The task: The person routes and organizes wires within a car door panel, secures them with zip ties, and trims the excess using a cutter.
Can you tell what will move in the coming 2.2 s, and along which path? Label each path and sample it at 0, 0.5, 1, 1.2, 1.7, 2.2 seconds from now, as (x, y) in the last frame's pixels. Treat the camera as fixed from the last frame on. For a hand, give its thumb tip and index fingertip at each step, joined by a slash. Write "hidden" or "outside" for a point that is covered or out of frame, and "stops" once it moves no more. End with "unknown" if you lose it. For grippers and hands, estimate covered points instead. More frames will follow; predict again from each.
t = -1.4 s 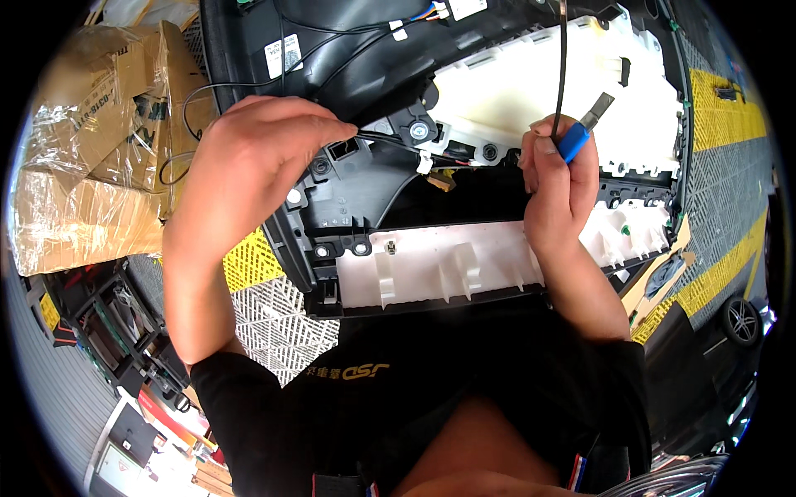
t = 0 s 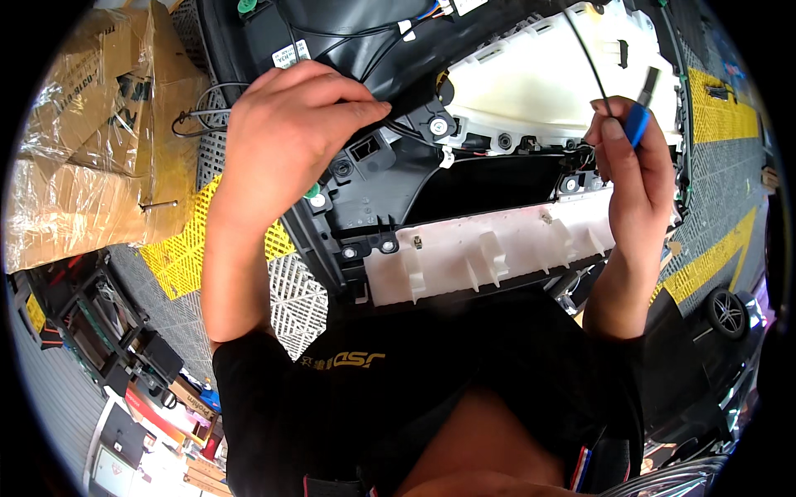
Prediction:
blue utility knife: (639, 114) (444, 116) (440, 101) (439, 100) (415, 121) (406, 125)
bundle of black wires: (388, 123) (370, 115) (315, 122) (309, 122) (290, 98) (313, 88)
left hand: (348, 122)/(376, 103) (339, 131)/(350, 113) (234, 138)/(214, 145) (272, 142)/(253, 131) (270, 93)/(247, 79) (237, 107)/(244, 80)
right hand: (606, 124)/(592, 99) (411, 142)/(416, 107) (409, 110)/(414, 91) (404, 119)/(413, 94) (400, 132)/(395, 104) (403, 134)/(396, 104)

